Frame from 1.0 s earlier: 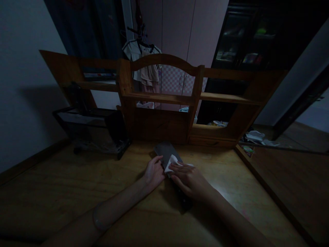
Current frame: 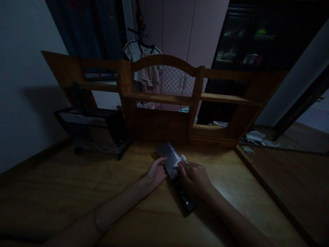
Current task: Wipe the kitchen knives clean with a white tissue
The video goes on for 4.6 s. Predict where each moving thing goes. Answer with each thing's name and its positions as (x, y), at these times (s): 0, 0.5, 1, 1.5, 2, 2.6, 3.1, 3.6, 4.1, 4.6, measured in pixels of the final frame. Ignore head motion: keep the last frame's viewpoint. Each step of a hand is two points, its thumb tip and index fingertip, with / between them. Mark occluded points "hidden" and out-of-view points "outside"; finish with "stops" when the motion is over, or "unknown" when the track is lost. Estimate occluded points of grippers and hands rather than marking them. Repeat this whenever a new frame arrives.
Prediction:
white tissue: (180, 161) (181, 160) (176, 158) (183, 154) (180, 157) (172, 161) (174, 160) (177, 159) stops
right hand: (181, 167)/(178, 173) (181, 166)/(178, 170) (178, 172)/(171, 167) (182, 166)/(177, 160) (179, 169)/(173, 163) (175, 176)/(168, 171) (177, 174)/(170, 168) (177, 175)/(170, 167) unknown

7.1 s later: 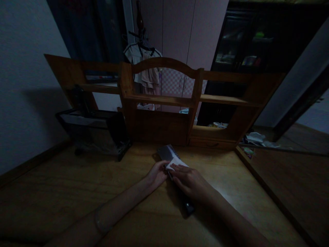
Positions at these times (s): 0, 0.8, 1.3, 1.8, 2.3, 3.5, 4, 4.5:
white tissue: (174, 163) (172, 167) (173, 170) (173, 170) (173, 170) (173, 176) stops
right hand: (176, 180)/(167, 172) (176, 183)/(166, 179) (176, 181)/(173, 186) stops

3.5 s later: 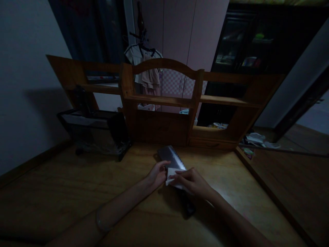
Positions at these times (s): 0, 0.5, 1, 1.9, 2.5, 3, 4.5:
white tissue: (173, 176) (173, 176) (173, 175) (181, 165) (180, 173) (189, 167) (178, 155)
right hand: (176, 176)/(172, 182) (177, 175)/(172, 183) (176, 175)/(173, 183) (186, 163)/(182, 169) (185, 166)/(182, 180) (193, 158)/(189, 171) (178, 173)/(175, 157)

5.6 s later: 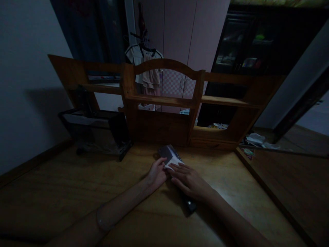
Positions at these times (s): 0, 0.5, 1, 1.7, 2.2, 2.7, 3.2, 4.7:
right hand: (175, 182)/(167, 169) (175, 187)/(167, 173) (173, 181)/(166, 174) (173, 179)/(168, 164) (175, 179)/(169, 168) (176, 175)/(172, 165) (176, 175)/(172, 162) (181, 171)/(175, 162)

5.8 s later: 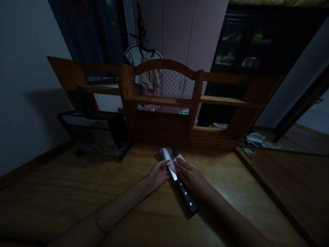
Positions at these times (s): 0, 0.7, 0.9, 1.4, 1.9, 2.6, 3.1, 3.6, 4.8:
right hand: (179, 173)/(174, 162) (178, 174)/(174, 162) (177, 174)/(174, 162) (177, 174)/(174, 161) (179, 173)/(173, 164) (178, 172)/(176, 159) (177, 175)/(175, 160) (178, 175)/(174, 162) (179, 170)/(177, 155)

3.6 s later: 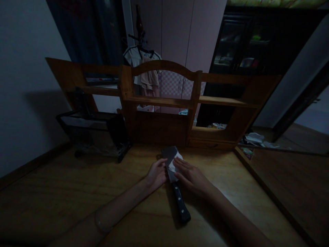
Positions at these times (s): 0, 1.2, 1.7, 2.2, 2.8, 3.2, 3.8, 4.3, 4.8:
steel cleaver with black handle: (170, 158) (170, 161) (170, 155) (170, 156) (170, 156) (170, 155) (174, 158) (174, 161) (175, 165)
white tissue: (175, 163) (176, 168) (182, 162) (184, 165) (176, 160) (178, 160) (178, 166) (178, 176) (186, 195)
left hand: (168, 160)/(175, 161) (168, 160)/(175, 161) (169, 161)/(172, 161) (169, 161)/(171, 162) (169, 161)/(174, 160) (169, 161)/(175, 162) (171, 160)/(173, 164) (174, 166)/(174, 164) (175, 169)/(176, 164)
right hand: (177, 175)/(173, 162) (178, 170)/(176, 155) (173, 182)/(164, 170) (180, 180)/(168, 167) (177, 177)/(170, 168) (176, 176)/(170, 164) (174, 176)/(169, 182) (175, 193)/(166, 191) (181, 214)/(172, 202)

